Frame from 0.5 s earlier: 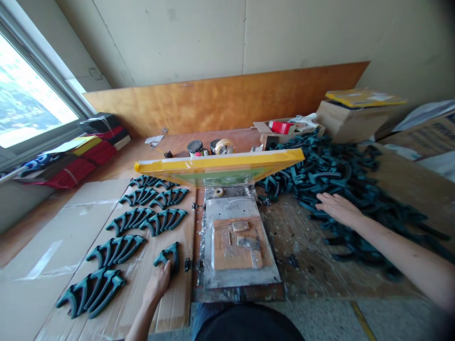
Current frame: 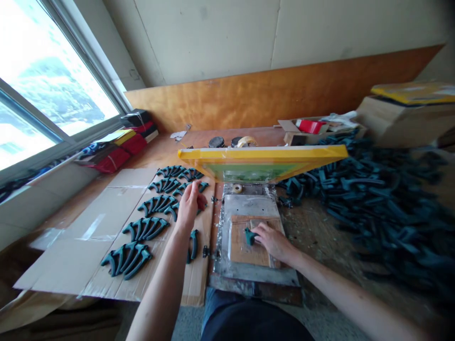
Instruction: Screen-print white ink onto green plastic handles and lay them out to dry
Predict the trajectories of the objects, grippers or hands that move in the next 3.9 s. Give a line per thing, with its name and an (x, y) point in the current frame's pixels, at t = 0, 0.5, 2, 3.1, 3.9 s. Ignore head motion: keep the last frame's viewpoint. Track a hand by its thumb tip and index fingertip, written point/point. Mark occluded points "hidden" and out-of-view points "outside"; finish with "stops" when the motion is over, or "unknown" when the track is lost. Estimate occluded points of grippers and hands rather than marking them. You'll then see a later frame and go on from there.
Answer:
yellow-edged printing screen: (259, 164) (251, 237) (261, 173) (249, 165) (252, 231)
green plastic handle: (252, 236) hidden (260, 232) (176, 250) (175, 251)
left hand: (196, 183)/(203, 185) (206, 228)/(209, 225) (192, 174)/(204, 175) (189, 246)/(187, 258) (201, 218)/(209, 217)
right hand: (258, 238)/(251, 236) (284, 213)/(280, 212) (272, 213)/(277, 214) (317, 227)/(311, 224) (281, 210)/(277, 208)

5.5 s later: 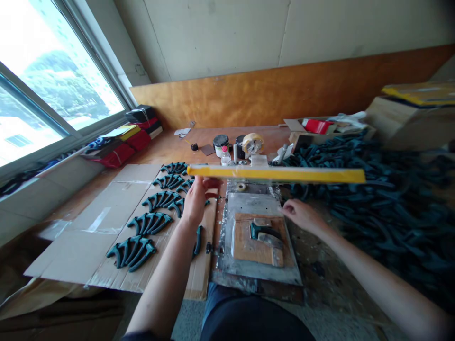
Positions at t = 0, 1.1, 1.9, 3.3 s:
yellow-edged printing screen: (267, 177) (272, 162) (257, 227) (260, 227)
green plastic handle: (264, 230) (174, 255) stops
left hand: (195, 172)/(212, 175) (185, 247)/(184, 262) (208, 211)/(215, 211) (204, 206)/(214, 208)
right hand: (276, 215)/(284, 218) (339, 223)/(335, 224) (287, 221)/(281, 218) (279, 184)/(278, 176)

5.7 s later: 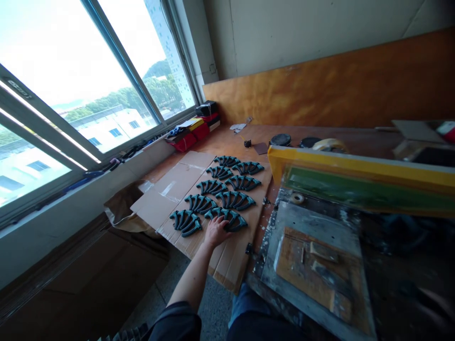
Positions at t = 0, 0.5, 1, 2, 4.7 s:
yellow-edged printing screen: (359, 185) (359, 185) (324, 255) (304, 259) (326, 257)
ink squeegee: (339, 208) (339, 208) (339, 208) (333, 269) (329, 206)
green plastic handle: hidden (315, 258) hidden hidden (237, 252)
left hand: (231, 235)/(229, 223) (252, 202)/(251, 194) (260, 212)/(267, 218) (262, 241)/(260, 231) (257, 217)/(264, 223)

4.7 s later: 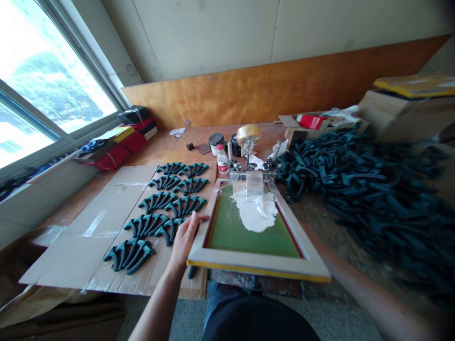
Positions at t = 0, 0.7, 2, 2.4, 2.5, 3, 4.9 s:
yellow-edged printing screen: (252, 223) (248, 231) (257, 158) (257, 158) (257, 158) (257, 158) (261, 187)
ink squeegee: (255, 183) (262, 237) hidden hidden hidden hidden (251, 167)
green plastic handle: hidden hidden (245, 225) (172, 254) (174, 255) (181, 261) (181, 261)
left hand: (197, 213)/(208, 216) (213, 237)/(212, 228) (240, 227)/(247, 234) (174, 266)/(178, 259) (173, 270)/(178, 259) (192, 207)/(196, 207) (188, 178)/(203, 181)
right hand: (283, 222)/(275, 219) (265, 234)/(263, 241) (252, 230)/(255, 231) (391, 219)/(382, 225) (387, 218)/(376, 221) (262, 231)/(252, 226) unknown

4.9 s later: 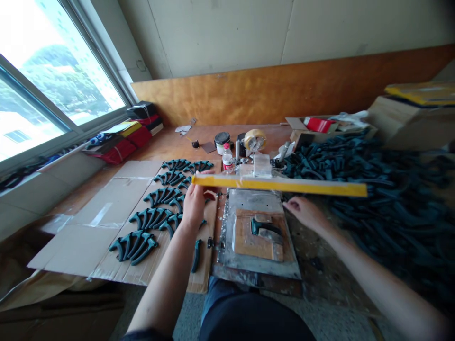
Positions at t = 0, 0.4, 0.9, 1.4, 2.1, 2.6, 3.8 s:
yellow-edged printing screen: (270, 186) (267, 158) (267, 158) (267, 158) (258, 225) (254, 227) (270, 156)
ink squeegee: (262, 166) (262, 166) (262, 166) (262, 166) (262, 166) (259, 222) hidden
green plastic handle: (265, 226) (251, 226) (169, 258) (176, 254) stops
green plastic handle: hidden hidden hidden (302, 224) hidden hidden (262, 224)
left hand: (200, 173)/(213, 177) (249, 228)/(255, 235) (175, 254)/(175, 261) (191, 220)/(189, 230) (208, 213)/(215, 213) (218, 234)/(217, 225) (202, 157)/(213, 160)

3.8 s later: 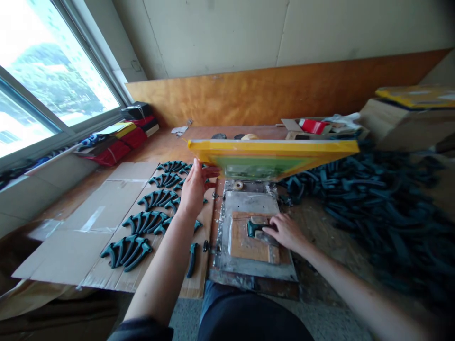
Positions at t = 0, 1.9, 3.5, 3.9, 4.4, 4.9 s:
yellow-edged printing screen: (264, 158) (258, 220) (265, 176) (260, 162) stops
green plastic handle: (257, 227) (157, 267) stops
green plastic handle: hidden hidden (261, 229) (251, 220) (143, 272) (147, 274)
left hand: (196, 160)/(208, 163) (196, 207)/(209, 210) (195, 170)/(210, 176) (242, 228)/(248, 236) (154, 263)/(161, 275) (154, 271)/(151, 280)
right hand: (266, 223)/(273, 225) (290, 204)/(282, 198) (274, 215)/(280, 217) (258, 227)/(262, 233) (254, 262)/(252, 261) (263, 262)/(258, 256)

